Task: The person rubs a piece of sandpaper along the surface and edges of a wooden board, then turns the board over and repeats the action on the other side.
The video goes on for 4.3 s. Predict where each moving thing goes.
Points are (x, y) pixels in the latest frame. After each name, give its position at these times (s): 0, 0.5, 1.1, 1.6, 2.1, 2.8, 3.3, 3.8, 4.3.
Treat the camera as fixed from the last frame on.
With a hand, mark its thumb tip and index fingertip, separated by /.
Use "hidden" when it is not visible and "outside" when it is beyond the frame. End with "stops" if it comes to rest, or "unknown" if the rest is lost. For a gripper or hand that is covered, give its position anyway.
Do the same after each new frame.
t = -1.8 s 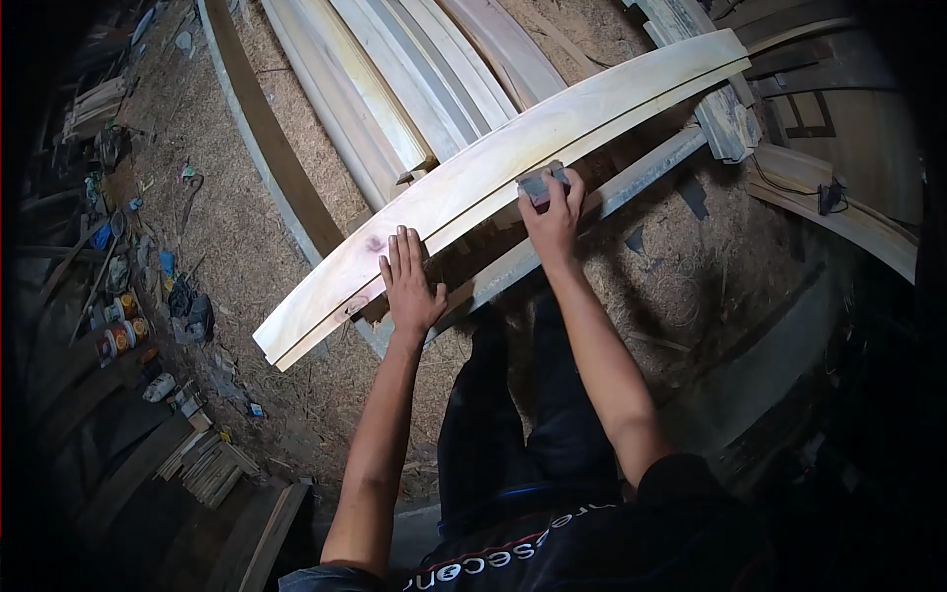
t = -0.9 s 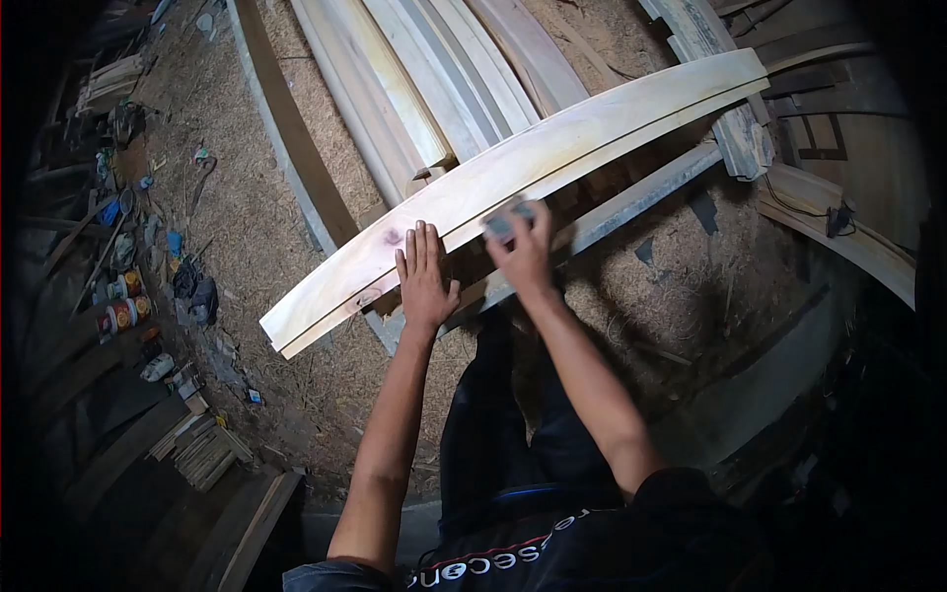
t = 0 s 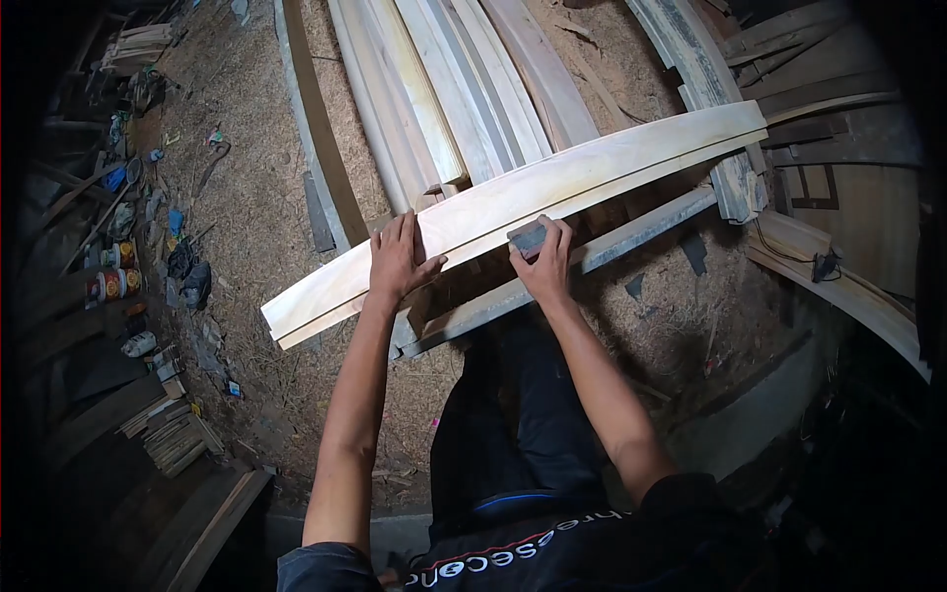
grey sandpaper block: (528, 238) (538, 228) (583, 197) (566, 205) (577, 204) (507, 232) (505, 232) (521, 226) (497, 237)
long pale wooden board with a dark knot: (524, 200) (538, 193) (554, 175) (548, 177) (544, 182) (540, 184) stops
left hand: (443, 262)/(408, 212) (460, 254)/(421, 207) (505, 220)/(467, 177) (448, 240)/(418, 199) (437, 244)/(411, 206) (433, 245)/(411, 206) (433, 246)/(411, 206) (433, 245)/(411, 206) (432, 247)/(405, 219)
right hand: (515, 250)/(543, 216) (521, 239)/(560, 204) (566, 205)/(603, 176) (550, 213)/(581, 189) (558, 209)/(576, 192) (488, 241)/(504, 219) (487, 243)/(504, 222) (501, 235)/(519, 215) (479, 247)/(494, 225)

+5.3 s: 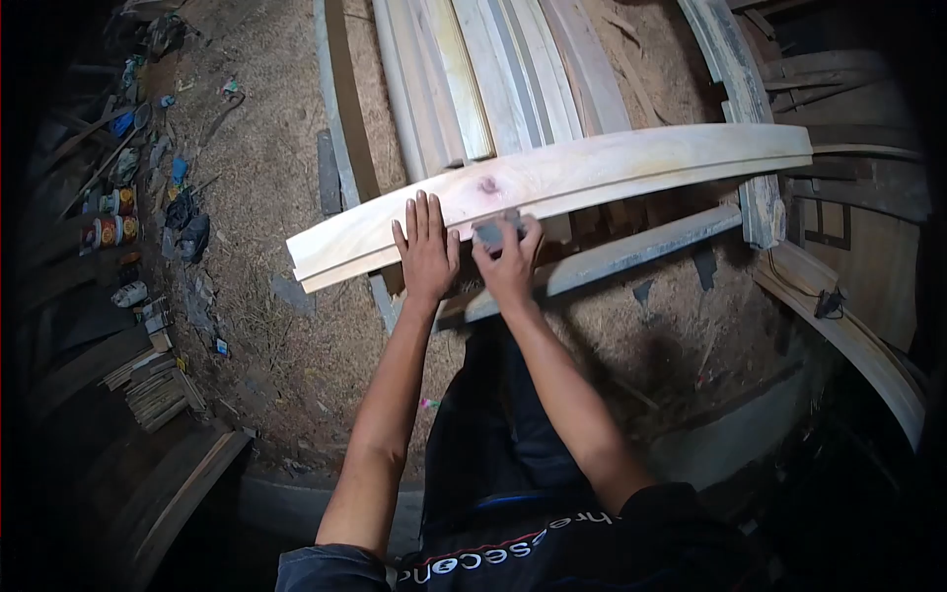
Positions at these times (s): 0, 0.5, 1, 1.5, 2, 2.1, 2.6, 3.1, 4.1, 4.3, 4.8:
grey sandpaper block: (496, 231) (490, 237) (499, 233) (506, 231) (532, 224) (544, 219) (537, 220) (536, 223) (523, 226) (506, 230) (479, 234)
left hand: (452, 235)/(429, 199) (450, 241)/(429, 206) (446, 243)/(427, 209) (445, 244)/(427, 209) (441, 244)/(427, 209) (439, 246)/(427, 208) (439, 244)/(428, 208) (435, 246)/(427, 208) (418, 251)/(413, 213) (417, 252)/(402, 217) (412, 257)/(396, 220)
right hand: (481, 243)/(501, 222) (475, 252)/(491, 227) (482, 245)/(501, 223) (485, 238)/(504, 219) (510, 230)/(534, 212) (522, 223)/(548, 207) (516, 225)/(539, 207) (513, 226)/(538, 208) (509, 236)/(536, 206) (493, 242)/(520, 206) (458, 245)/(485, 224)

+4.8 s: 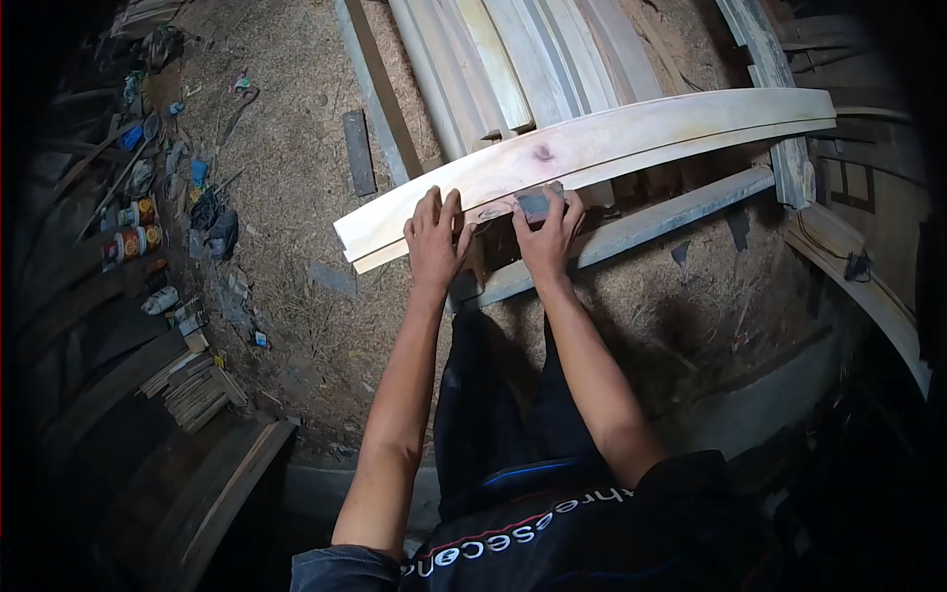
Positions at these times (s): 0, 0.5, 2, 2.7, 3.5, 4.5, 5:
grey sandpaper block: (539, 201) (512, 215) (499, 219) (549, 200) (482, 224) (464, 231) (452, 237)
long pale wooden board with a dark knot: (610, 141) (599, 146) (597, 148) (596, 148) (595, 147) (588, 149) (585, 151)
left hand: (470, 228)/(453, 192) (454, 229)/(445, 193) (437, 230)/(441, 196) (439, 231)/(442, 197) (438, 230)/(440, 196) (425, 238)/(406, 202) (420, 238)/(405, 202)
right hand: (518, 213)/(544, 191) (492, 221)/(511, 199) (482, 229)/(498, 204) (528, 207)/(546, 187) (468, 233)/(481, 210) (453, 239)/(464, 220) (439, 248)/(448, 227)

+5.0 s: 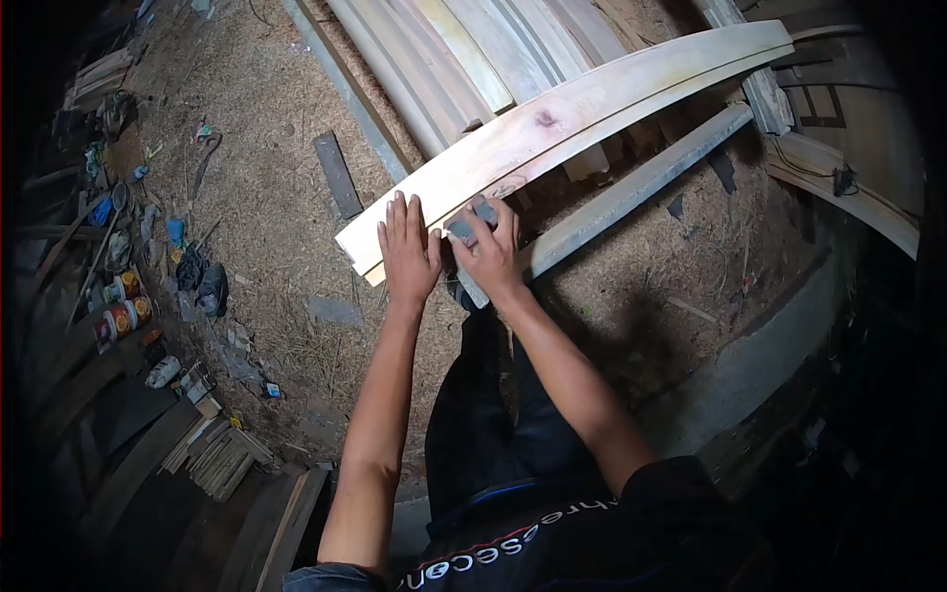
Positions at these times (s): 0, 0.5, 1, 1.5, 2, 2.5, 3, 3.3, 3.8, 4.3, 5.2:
grey sandpaper block: (471, 222) (478, 215) (464, 224) (459, 229) (442, 242) (442, 238) (433, 242) (480, 217) (453, 233) (444, 238) (453, 233)
long pale wooden board with a dark knot: (587, 108) (586, 107) (583, 108) (580, 109) (575, 111) (570, 112) (562, 117) (555, 115) (553, 118) (549, 121) (541, 125)
right hand: (458, 237)/(464, 211) (462, 235)/(470, 207) (451, 240)/(460, 213) (445, 244)/(453, 217) (430, 257)/(438, 232) (428, 256)/(438, 230) (421, 259)/(430, 234) (456, 228)/(474, 207) (433, 245)/(450, 222) (427, 248)/(442, 226) (436, 243)/(451, 220)

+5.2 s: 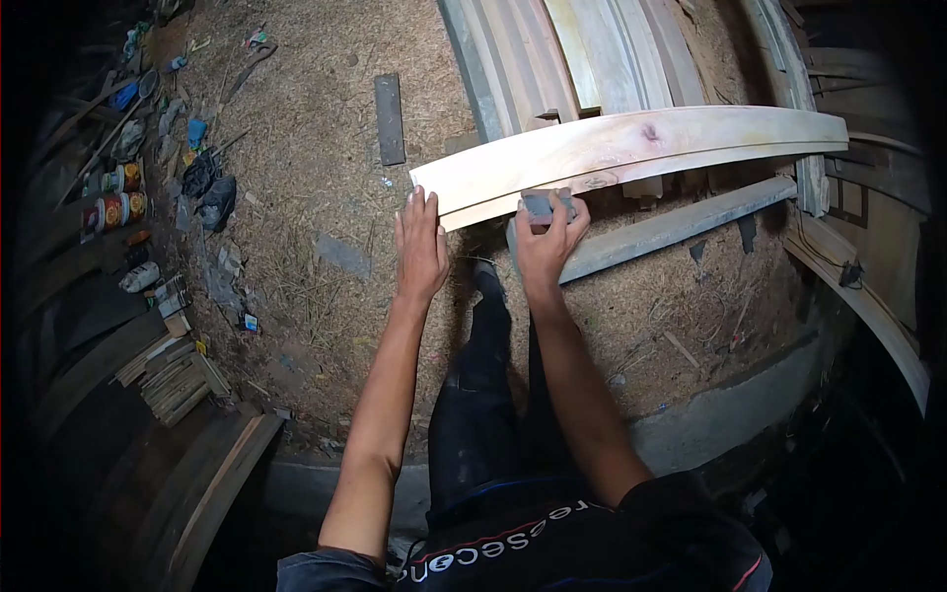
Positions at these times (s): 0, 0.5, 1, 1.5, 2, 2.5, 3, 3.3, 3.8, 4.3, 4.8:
grey sandpaper block: (546, 206) (514, 214) (509, 217) (485, 222) (471, 224) (447, 233) (442, 238) (522, 212) (535, 208) (526, 211) (518, 217)
left hand: (439, 229)/(432, 193) (427, 235)/(427, 195) (427, 234)/(429, 196) (415, 246)/(431, 196) (413, 245)/(430, 197) (414, 242)/(426, 196) (412, 241)/(424, 193) (409, 242)/(424, 193) stops
right hand: (524, 210)/(549, 193) (485, 219)/(508, 205) (486, 222)/(509, 199) (462, 232)/(487, 207) (449, 233)/(469, 209) (432, 246)/(447, 219) (435, 245)/(448, 220) (499, 219)/(520, 196) (514, 217)/(533, 196) (506, 218)/(529, 198) (498, 225)/(521, 204)

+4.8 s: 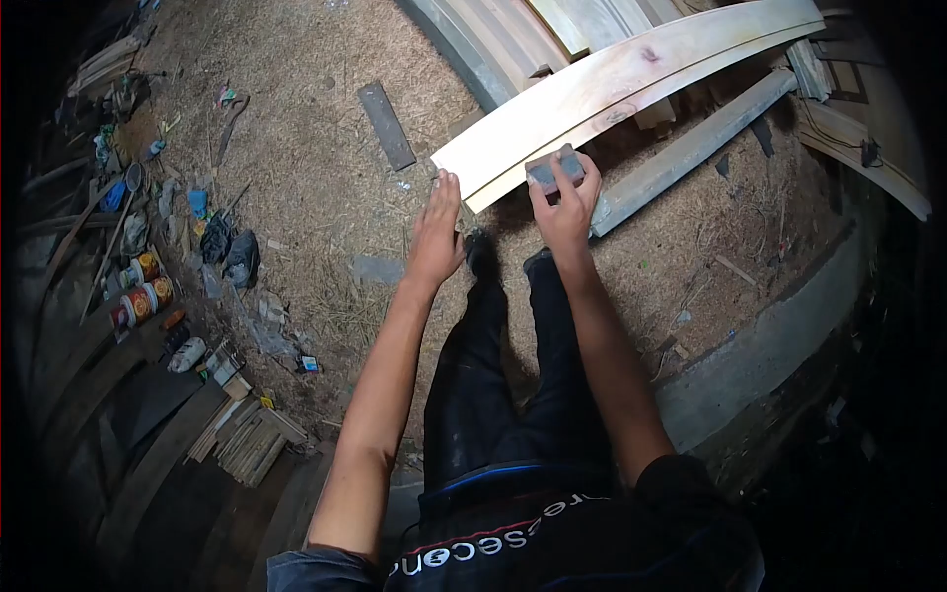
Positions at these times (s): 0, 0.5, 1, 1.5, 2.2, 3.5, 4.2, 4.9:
grey sandpaper block: (553, 169) (525, 185) (508, 195) (525, 182) (576, 157) (463, 171) (482, 130) (479, 155)
right hand: (536, 183)/(553, 155) (506, 196)/(525, 167) (489, 210)/(499, 183) (510, 199)/(518, 167) (558, 168)/(593, 139) (470, 193)/(453, 163) (480, 157)/(472, 123) (480, 174)/(470, 143)

